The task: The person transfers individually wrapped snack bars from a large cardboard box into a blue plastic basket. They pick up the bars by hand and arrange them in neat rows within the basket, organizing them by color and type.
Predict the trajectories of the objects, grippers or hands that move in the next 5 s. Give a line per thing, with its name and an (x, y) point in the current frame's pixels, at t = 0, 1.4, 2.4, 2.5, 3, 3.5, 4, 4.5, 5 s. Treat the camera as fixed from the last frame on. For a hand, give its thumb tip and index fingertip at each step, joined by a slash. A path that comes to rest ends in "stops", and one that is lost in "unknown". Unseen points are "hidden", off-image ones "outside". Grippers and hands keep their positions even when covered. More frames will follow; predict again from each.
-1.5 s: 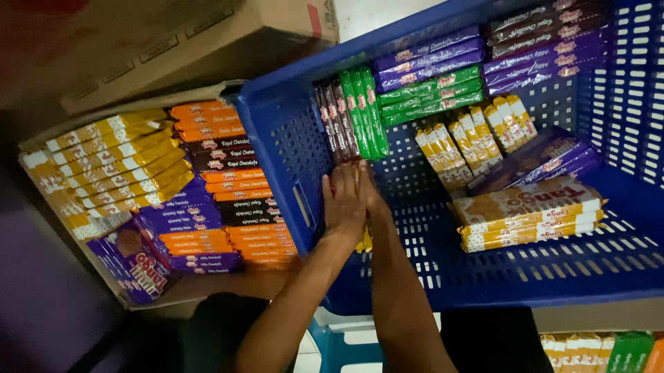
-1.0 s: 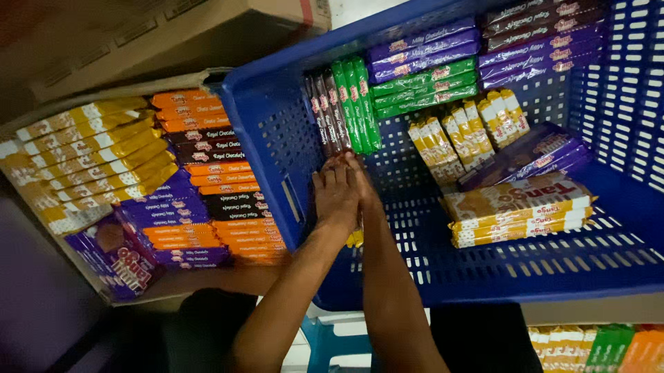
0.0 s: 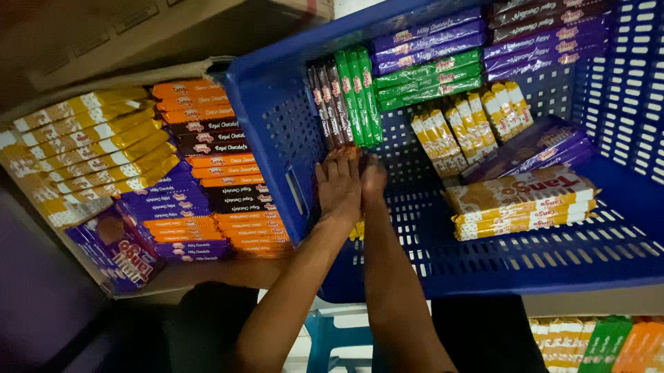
purple wafer pack bundle: (529, 152) (529, 152) (534, 144) (528, 148) (529, 148) (533, 143) (539, 138) (524, 142) (535, 152)
yellow and white wafer pack bundle: (507, 110) (507, 110) (527, 97) (526, 97) (499, 108) (513, 106) (513, 106) (513, 106) (520, 115)
yellow and white wafer pack bundle: (471, 127) (471, 127) (480, 102) (479, 103) (451, 117) (466, 122) (465, 140) (442, 144) (457, 147)
yellow and white wafer pack bundle: (439, 143) (439, 143) (439, 143) (439, 143) (431, 136) (450, 143) (461, 162) (433, 170) hidden
left hand: (352, 184)/(352, 158) (369, 206)/(359, 160) (522, 140)/(551, 134) (532, 134)/(562, 133) (472, 144)/(510, 137) (452, 134)/(490, 137) (451, 155)/(473, 144) (406, 176)/(437, 150) (516, 116)/(535, 107)
right hand: (374, 144)/(364, 156) (367, 151)/(372, 162) (546, 141)/(587, 131) (548, 145)/(590, 135) (554, 141)/(589, 133) (561, 144)/(593, 133) (562, 136)/(598, 127) (546, 139)/(580, 134) (532, 153)/(554, 154)

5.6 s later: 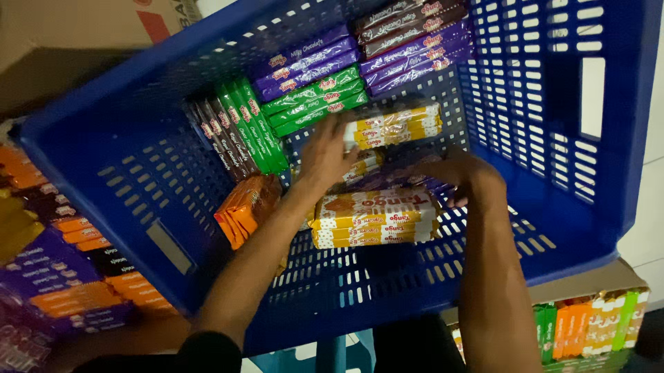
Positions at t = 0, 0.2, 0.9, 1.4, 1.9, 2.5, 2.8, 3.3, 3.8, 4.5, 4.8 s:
purple wafer pack bundle: (405, 171) (404, 171) (406, 166) (405, 162) (405, 162) (400, 173) (413, 163) (433, 154) (430, 147) (436, 128) (434, 123)
yellow and white wafer pack bundle: (375, 218) (375, 218) (375, 218) (375, 218) (375, 218) (409, 227) (400, 234) (359, 221) stops
yellow and white wafer pack bundle: (392, 126) (388, 124) (422, 105) (423, 94) stops
left hand: (361, 153)/(351, 120) (354, 150)/(330, 123) (380, 119)/(375, 138) (389, 106)/(378, 112) (372, 127)/(371, 125) (413, 266)/(406, 192) (391, 256)/(387, 216) (343, 233)/(342, 204) (371, 220)/(355, 166) (360, 223)/(346, 171) (358, 209)/(348, 170)
right hand: (408, 173)/(440, 165) (409, 176)/(441, 161) (400, 176)/(437, 165) (405, 171)/(439, 154) (411, 168)/(441, 150) (413, 163)/(437, 167) (417, 148)/(446, 161) (467, 118)/(484, 141) (463, 112)/(466, 130) (447, 106)/(453, 112) (446, 109)/(452, 119)

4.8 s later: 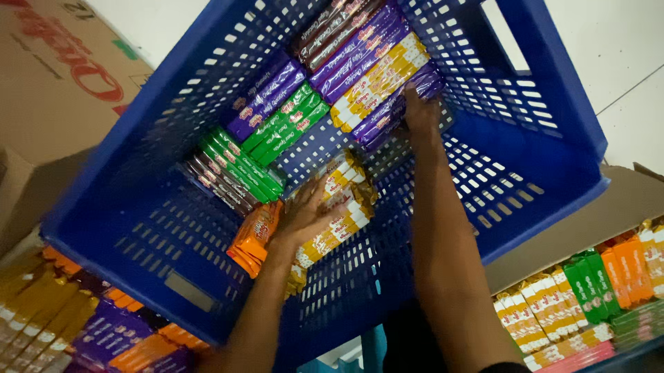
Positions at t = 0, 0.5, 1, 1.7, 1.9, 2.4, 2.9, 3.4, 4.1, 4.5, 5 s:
yellow and white wafer pack bundle: (330, 223) (329, 227) (325, 229) (327, 230) (329, 225) (403, 178) (413, 135) (411, 146) (408, 140) stops
yellow and white wafer pack bundle: (334, 177) (334, 177) (334, 177) (334, 177) (334, 177) (334, 177) (334, 177) (334, 177) (327, 182) (325, 181) (314, 168)
left hand: (343, 212)/(327, 178) (321, 209)/(309, 182) (315, 206)/(310, 188) (334, 254)/(326, 213) (338, 253)/(323, 215) (407, 199)/(398, 167) (420, 151)/(410, 127) (354, 215)/(349, 185) (322, 229)/(310, 190) (322, 220)/(298, 188) (305, 197)/(286, 198)
right hand: (399, 91)/(413, 97) (361, 141)/(399, 145) (399, 237)/(423, 220) (406, 235)/(430, 231) (407, 240)/(433, 242) (404, 236)/(424, 225) (404, 235)/(423, 224) (409, 168)/(429, 165) (415, 108)/(427, 123) (407, 104)/(416, 119) (404, 104)/(409, 126)

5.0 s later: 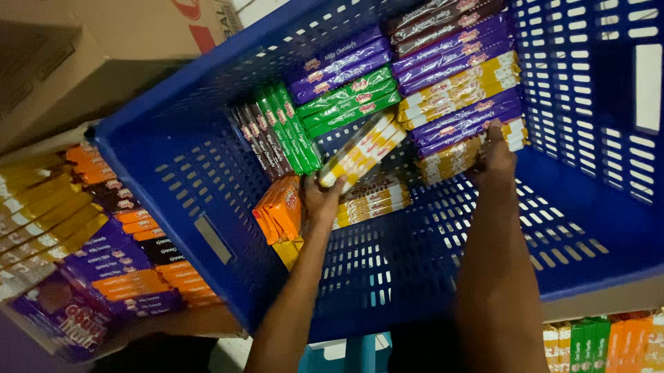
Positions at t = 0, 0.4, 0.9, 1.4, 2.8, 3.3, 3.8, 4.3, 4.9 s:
yellow and white wafer pack bundle: (472, 152) (464, 149) (455, 149) (453, 149) (459, 147) (455, 148) (446, 152) stops
yellow and white wafer pack bundle: (362, 151) (364, 144) (365, 140) (358, 133) stops
yellow and white wafer pack bundle: (370, 200) (370, 200) (370, 200) (370, 200) (366, 167) (363, 172) (362, 178) (364, 168) (363, 157)
left hand: (348, 178)/(324, 172) (341, 176)/(335, 176) (337, 169)/(333, 167) (324, 167)/(328, 164) (358, 178)/(359, 176) (344, 184)/(307, 181) (336, 192)/(342, 201) (341, 188)/(344, 191) (342, 182)/(334, 175)
right hand: (483, 116)/(474, 140) (487, 117)/(475, 143) (478, 111)/(472, 135) (479, 112)/(470, 138) (477, 110)/(470, 134) (475, 118)/(473, 144) (352, 190)/(342, 177) (363, 181)/(355, 171) (357, 167)/(353, 158)

